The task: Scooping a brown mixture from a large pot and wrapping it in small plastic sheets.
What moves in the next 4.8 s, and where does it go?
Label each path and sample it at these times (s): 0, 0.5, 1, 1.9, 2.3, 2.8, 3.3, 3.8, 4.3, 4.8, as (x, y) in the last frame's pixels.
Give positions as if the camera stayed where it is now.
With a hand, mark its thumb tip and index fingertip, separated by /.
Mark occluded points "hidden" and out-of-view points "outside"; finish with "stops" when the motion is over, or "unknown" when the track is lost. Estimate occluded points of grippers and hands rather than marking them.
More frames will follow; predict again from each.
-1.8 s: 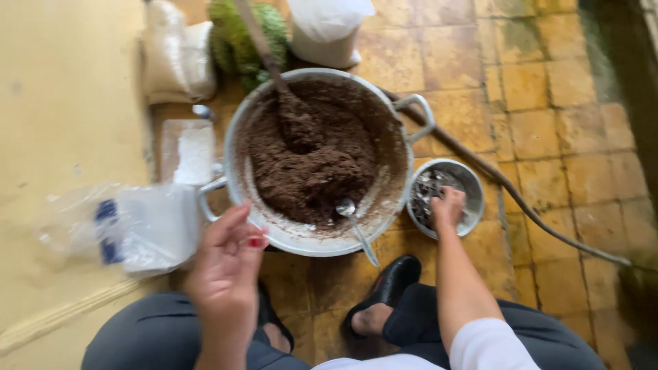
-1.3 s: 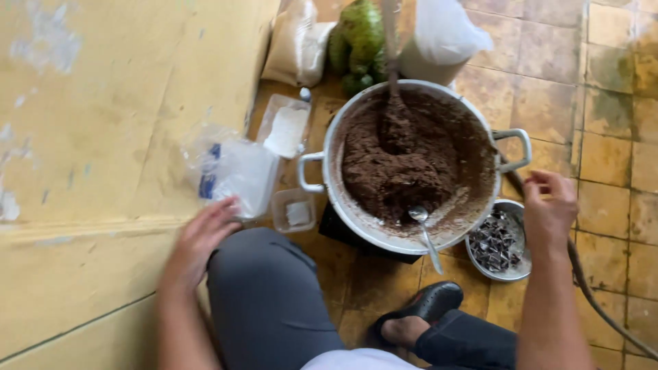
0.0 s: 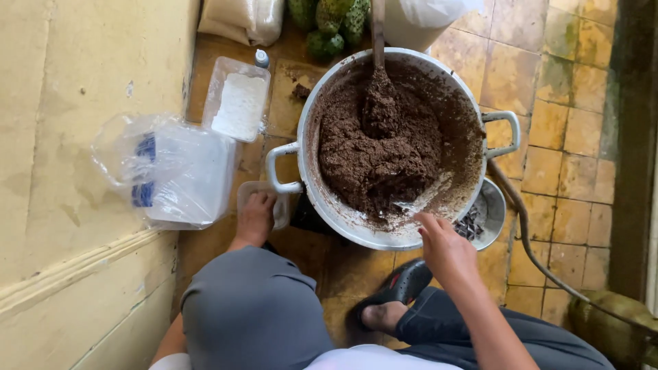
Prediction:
small metal spoon: (413, 213) (398, 209) (398, 206) (410, 216) (409, 219) (435, 202) (417, 222) (407, 226) (413, 221) (414, 237)
small clear plastic wrapper with brown filling: hidden hidden (261, 208) (372, 249) (384, 216) (368, 213) (390, 229) (385, 228) (376, 224) (375, 225)
left hand: (271, 206)/(274, 202) (263, 203)/(268, 201) (260, 208)/(261, 206) (343, 274)/(352, 267) (377, 234)/(384, 208) (366, 232)/(368, 205) (391, 248)/(387, 214) (386, 250)/(383, 213) (375, 243)/(366, 207) (373, 246)/(365, 206)
right hand: (419, 233)/(415, 221) (408, 225)/(399, 216) (414, 222)/(403, 215) (430, 224)/(414, 219) (428, 228)/(409, 217) (462, 225)/(449, 215) (436, 265)/(433, 242) (417, 264)/(417, 243) (423, 259)/(424, 237) (431, 265)/(430, 249)

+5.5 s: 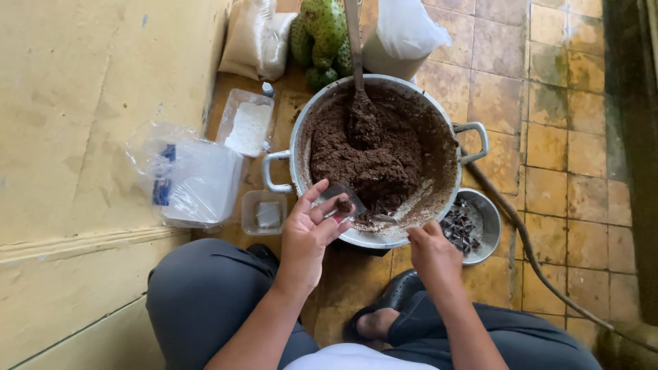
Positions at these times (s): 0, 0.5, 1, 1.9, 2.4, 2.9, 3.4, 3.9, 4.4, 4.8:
small metal spoon: (394, 222) (385, 221) (386, 228) (406, 209) (378, 230) (389, 221) (392, 234) (406, 216) stops
small clear plastic wrapper with brown filling: (342, 203) (345, 205) (344, 204) (353, 207) (354, 215) (353, 208) (363, 215) (376, 237) (380, 239) (387, 238)
left hand: (338, 221)/(326, 182) (340, 223)/(329, 184) (339, 222)/(330, 184) (346, 225)/(341, 188) (349, 228)/(346, 191) (346, 225)/(339, 187) (349, 222)/(348, 191) (363, 229)/(371, 223) (363, 233)/(372, 228) (388, 254)/(388, 227)
right hand: (409, 237)/(406, 237) (402, 234)/(400, 235) (407, 235)/(405, 239) (426, 228)/(420, 216) (405, 241)/(401, 227) (412, 242)/(409, 224) (406, 238)/(404, 229) (391, 245)/(388, 230) (400, 239)/(386, 225) (407, 238)/(399, 233)

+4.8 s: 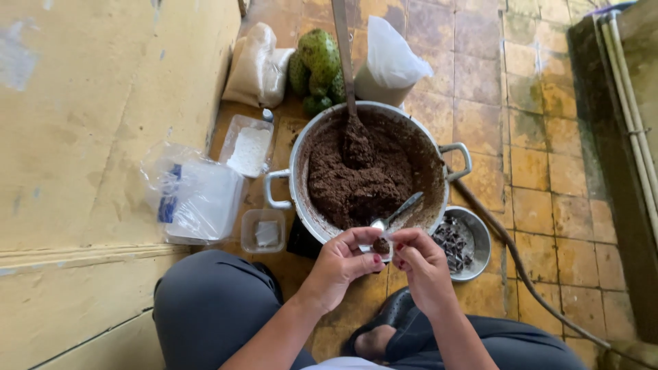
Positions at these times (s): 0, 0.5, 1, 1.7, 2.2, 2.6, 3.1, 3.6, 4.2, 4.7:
small clear plastic wrapper with brown filling: (380, 247) (368, 240) (372, 245) (363, 244) (364, 244) (364, 246) (360, 235) (361, 250) (363, 249) (357, 235)
left hand: (382, 261)/(381, 235) (370, 248)/(373, 231) (368, 253)/(372, 234) (360, 249)/(368, 230) (362, 249)/(369, 233) (367, 253)/(372, 238) (350, 233)/(360, 224) (355, 238)/(361, 237) (356, 237)/(358, 239) (348, 231)/(353, 220)
right hand: (400, 247)/(392, 242) (385, 256)/(385, 251) (393, 258)/(396, 247) (369, 240)/(335, 217) (377, 240)/(338, 219) (366, 240)/(344, 217) (356, 249)/(363, 235) (375, 244)/(371, 247) (370, 238)/(369, 242) (366, 246)/(363, 229)

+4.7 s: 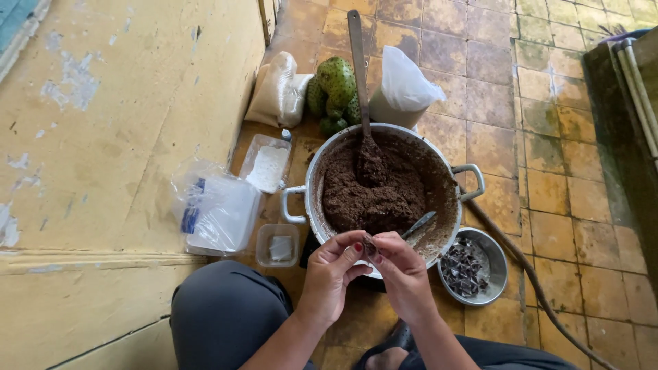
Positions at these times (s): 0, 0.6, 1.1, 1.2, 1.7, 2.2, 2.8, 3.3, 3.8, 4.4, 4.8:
small clear plastic wrapper with brown filling: (368, 249) (370, 246) (377, 254) (377, 255) (378, 261) (376, 263) (377, 259) (379, 263) (379, 261) (379, 243) (504, 221)
left hand: (359, 246)/(364, 235) (364, 250)/(367, 237) (368, 256)/(375, 245) (369, 257)/(374, 246) (374, 266)/(376, 258) (368, 261)/(373, 252) (374, 267)/(371, 261) (376, 270)/(374, 263) (378, 270)/(376, 265) (376, 259)/(367, 229) (362, 251)/(361, 230)
right hand: (376, 260)/(374, 243) (378, 258)/(376, 243) (385, 261)/(382, 250) (385, 262)/(383, 250) (386, 266)/(385, 255) (395, 255)/(377, 249) (384, 265)/(383, 258) (386, 269)/(384, 262) (384, 268)/(384, 264) (391, 242)/(387, 233) (525, 214)/(512, 211)

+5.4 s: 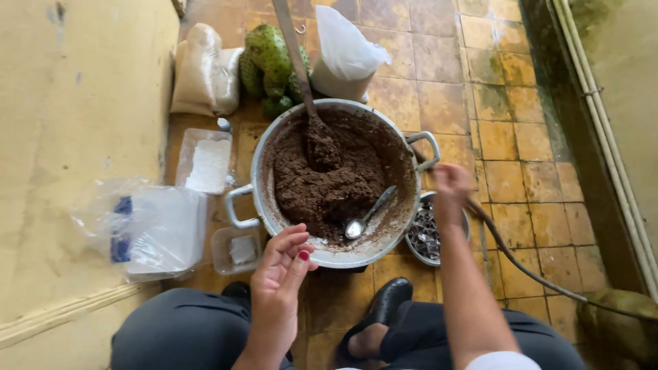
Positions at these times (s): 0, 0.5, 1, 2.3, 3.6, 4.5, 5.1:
small metal spoon: (367, 216) (367, 216) (355, 227) (344, 218) (376, 243) (372, 243) (348, 224)
small clear plastic sheet: hidden hidden hidden hidden hidden (213, 227) (287, 244)
left hand: (307, 255)/(307, 236) (280, 270)/(278, 252) (276, 246)/(277, 230) (239, 243)/(240, 241) (227, 238)/(221, 227) (224, 227)/(226, 226) (288, 246)/(287, 241)
right hand: (438, 168)/(434, 171) (387, 203)/(380, 196) (379, 210)/(379, 211) (393, 225)/(377, 214) (396, 229)/(382, 220) (391, 236)/(380, 225) (372, 233)/(362, 226)

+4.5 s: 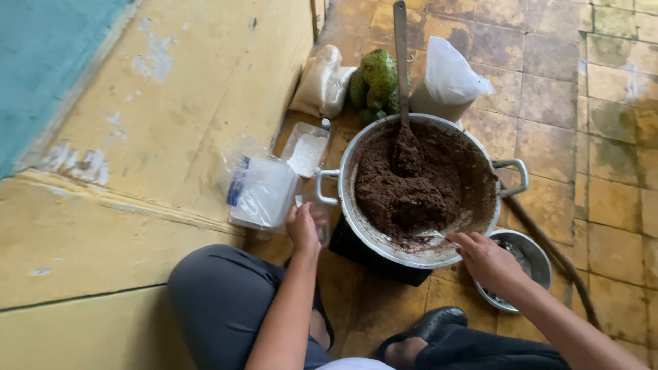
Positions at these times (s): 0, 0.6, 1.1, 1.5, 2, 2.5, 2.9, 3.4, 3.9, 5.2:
small metal spoon: (439, 237) (424, 230) (425, 233) (417, 234) (420, 232) (425, 234) (433, 236) (435, 234) (427, 238) (400, 230)
small clear plastic sheet: (300, 201) (359, 227) (371, 231) (375, 233) (372, 226) stops
left hand: (309, 203)/(310, 204) (359, 229)/(360, 224) (371, 237)/(376, 231) (368, 240)/(376, 230) (367, 241)/(370, 224) (364, 237)/(369, 222) (362, 235)/(369, 222) (362, 235)/(370, 224) (364, 237)/(368, 222) (365, 237)/(362, 217)
right hand: (458, 251)/(448, 239) (438, 246)/(429, 238) (460, 253)/(432, 235) (418, 244)/(416, 234) (421, 245)/(420, 238) (432, 238)/(430, 233) (449, 233)/(445, 232) (456, 225)/(450, 230) (440, 241)/(434, 236) (436, 266)/(423, 251)

